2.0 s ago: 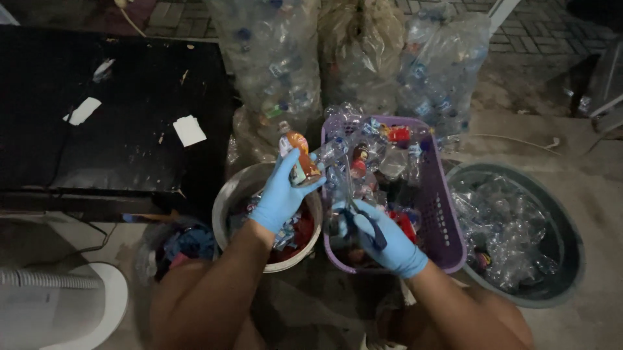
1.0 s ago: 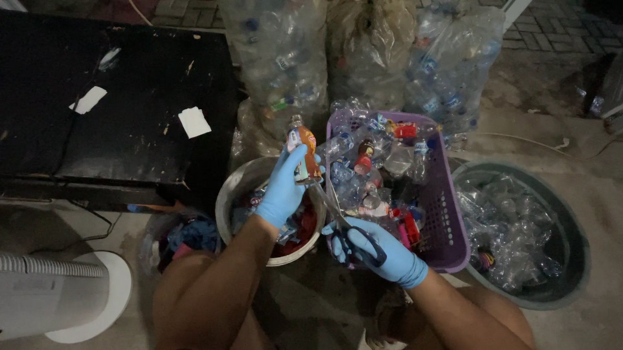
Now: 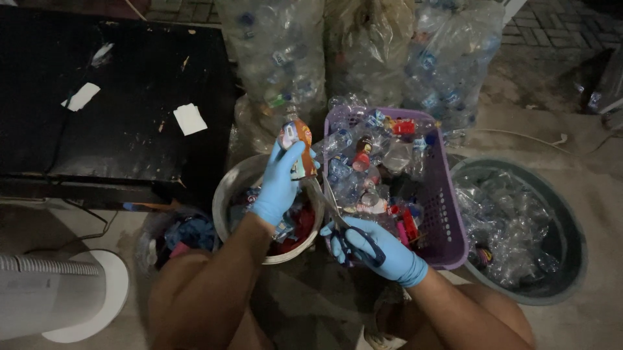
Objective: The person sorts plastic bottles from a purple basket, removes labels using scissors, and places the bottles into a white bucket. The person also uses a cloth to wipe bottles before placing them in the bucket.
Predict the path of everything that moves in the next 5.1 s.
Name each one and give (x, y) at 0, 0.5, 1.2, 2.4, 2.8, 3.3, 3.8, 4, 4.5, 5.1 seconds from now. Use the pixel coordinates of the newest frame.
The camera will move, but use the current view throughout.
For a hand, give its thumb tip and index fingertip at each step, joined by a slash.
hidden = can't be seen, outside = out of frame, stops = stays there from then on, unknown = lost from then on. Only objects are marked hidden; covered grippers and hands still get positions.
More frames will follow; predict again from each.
small clear plastic bottle: (297, 146) (307, 146) (316, 160) (292, 143) (280, 133) (284, 133) (286, 135) (290, 135) (324, 157) (376, 177)
dark-handled scissors: (340, 223) (345, 224) (346, 229) (351, 218) (354, 227) (342, 232) (341, 236) (341, 236) (350, 240) (350, 240)
orange and white bottle label: (298, 147) (306, 148) (315, 160) (293, 144) (282, 135) (285, 135) (288, 137) (291, 138) (324, 161) (376, 177)
left hand: (302, 141)/(298, 131) (316, 151)/(303, 119) (325, 180)/(325, 136) (290, 135)/(281, 115) (275, 128)/(267, 116) (281, 130)/(272, 118) (288, 134)/(275, 120) (292, 135)/(279, 120) (325, 153)/(319, 143) (374, 208)/(371, 173)
right hand: (348, 227)/(327, 227) (353, 226)/(337, 238) (355, 231)/(361, 253) (346, 228)/(348, 234) (354, 239)/(360, 235) (345, 249)/(354, 240) (349, 246)/(357, 245) (352, 246)/(355, 244) (350, 199)/(355, 192) (372, 185)/(367, 179)

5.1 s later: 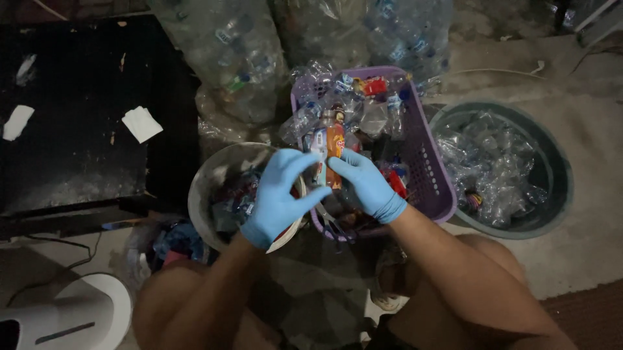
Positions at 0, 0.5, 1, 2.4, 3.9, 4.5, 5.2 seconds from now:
small clear plastic bottle: (329, 154) (327, 157) (327, 159) (326, 163) (341, 162) (340, 157) (322, 157)
orange and white bottle label: (329, 154) (327, 156) (327, 157) (324, 160) (342, 157) (342, 153) (320, 153)
left hand: (330, 188)/(317, 152) (329, 195)/(328, 184) (324, 190)/(325, 186) (327, 189)/(328, 185) (320, 173)/(316, 176) (335, 188)/(311, 159) (313, 175)/(310, 168)
right hand: (329, 162)/(325, 156) (325, 164)/(324, 160) (332, 164)/(334, 166) (331, 163)/(327, 167) (325, 169)/(327, 161) (331, 169)/(333, 167) (336, 168)/(338, 153)

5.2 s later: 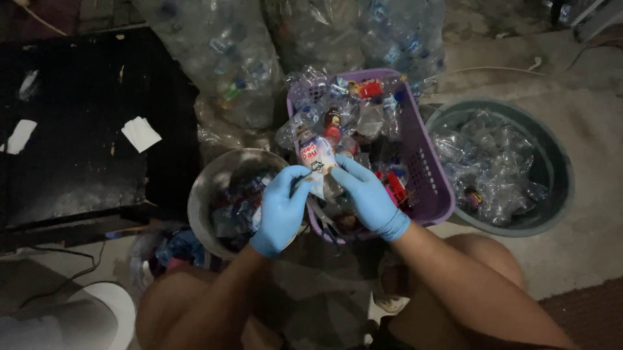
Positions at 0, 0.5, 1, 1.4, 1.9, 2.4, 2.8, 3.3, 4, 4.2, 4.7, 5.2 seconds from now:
small clear plastic bottle: (319, 162) (321, 157) (318, 155) (324, 160) (328, 159) (328, 166) (323, 166) (327, 175) (321, 181) (323, 178) stops
orange and white bottle label: (317, 158) (318, 154) (315, 155) (321, 158) (322, 152) (315, 162) (310, 166) (313, 170) (300, 172) (299, 168) (297, 171) (305, 173)
left hand: (311, 181)/(308, 174) (320, 188)/(309, 172) (314, 182)/(309, 173) (320, 185)/(313, 174) (322, 185)/(310, 172) (307, 168)/(304, 175) (322, 182)/(309, 174) (313, 185)/(304, 174) (304, 181)/(295, 177) (329, 195)/(307, 173) (314, 177)/(311, 172) (322, 183)/(314, 176)
right hand: (333, 173)/(336, 158) (339, 154)/(331, 142) (338, 187)/(330, 148) (334, 172)/(333, 151) (335, 163)/(331, 142) (331, 174)/(334, 157) (328, 172)/(324, 160) (313, 199)/(323, 158) (324, 191)/(321, 161) (323, 186)/(326, 153) (331, 183)/(325, 157) (316, 202)/(340, 151)

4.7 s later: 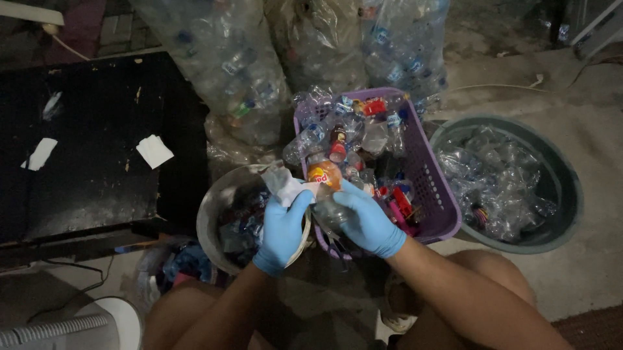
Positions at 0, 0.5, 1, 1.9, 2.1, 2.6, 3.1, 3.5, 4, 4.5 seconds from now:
orange and white bottle label: (302, 185) (310, 186) (290, 190) (287, 189) (283, 187) (292, 192) (277, 183) (274, 184) (270, 192) (268, 200)
left hand: (319, 190)/(316, 186) (327, 196)/(319, 189) (322, 195)/(311, 193) (319, 195)/(313, 188) (319, 194)/(313, 187) (326, 193)/(320, 188) (307, 184)/(305, 183) (308, 177)/(296, 171) (330, 194)/(315, 175) (307, 193)/(305, 193)
right hand: (335, 196)/(329, 171) (321, 215)/(344, 166) (314, 225)/(320, 171) (329, 208)/(328, 167) (331, 207)/(327, 172) (321, 205)/(336, 154) (328, 204)/(329, 167) (336, 192)/(336, 168) (332, 194)/(331, 170) (308, 216)/(336, 159)

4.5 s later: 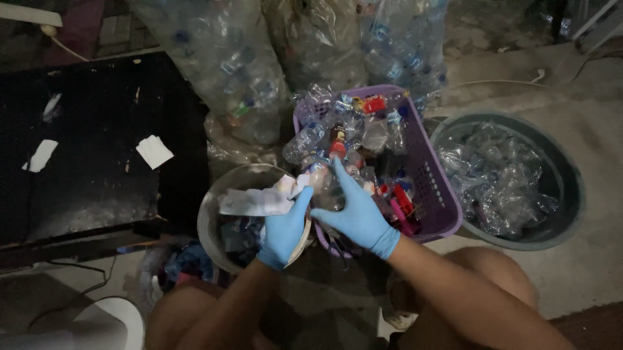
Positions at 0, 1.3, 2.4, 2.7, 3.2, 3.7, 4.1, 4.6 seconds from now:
small clear plastic bottle: (325, 191) (331, 194) (328, 204) (331, 212) (337, 212) (331, 210) (334, 209) (340, 203)
orange and white bottle label: (268, 198) (260, 200) (274, 188) (278, 180) (283, 181) (278, 175) (267, 182) (240, 161)
left hand: (307, 191)/(305, 191) (299, 188)/(307, 185) (316, 191)/(310, 184) (307, 191)/(311, 194) (316, 192)/(316, 186) (313, 190)/(303, 195) (291, 182)/(284, 175) (263, 175)/(252, 181)
right hand: (309, 215)/(335, 157) (319, 212)/(338, 159) (316, 213)/(339, 154) (329, 204)/(329, 162) (337, 205)/(325, 169) (316, 209)/(316, 176) (332, 202)/(317, 165) (335, 193)/(332, 166)

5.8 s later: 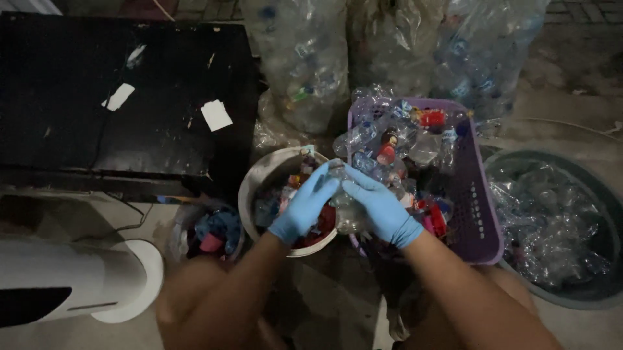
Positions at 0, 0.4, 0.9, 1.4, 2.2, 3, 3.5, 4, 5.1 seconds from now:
small clear plastic bottle: (345, 198) (345, 194) (351, 196) (343, 192) (348, 185) (499, 170) (538, 232) (549, 234) hidden
left hand: (343, 177)/(343, 159) (354, 161)/(336, 153) (352, 168)/(356, 166) (355, 176)/(353, 170) (359, 170)/(353, 166) (374, 197)/(365, 179) (338, 191)/(333, 186) (342, 199)/(336, 191) (356, 196)/(357, 190)
right hand: (338, 182)/(339, 166) (348, 195)/(337, 200) (342, 214)/(338, 205) (333, 216)/(332, 209) (335, 205)/(346, 196) (491, 200)/(505, 188) (505, 239)/(510, 241) (531, 233)/(528, 242) (377, 154)/(386, 152)

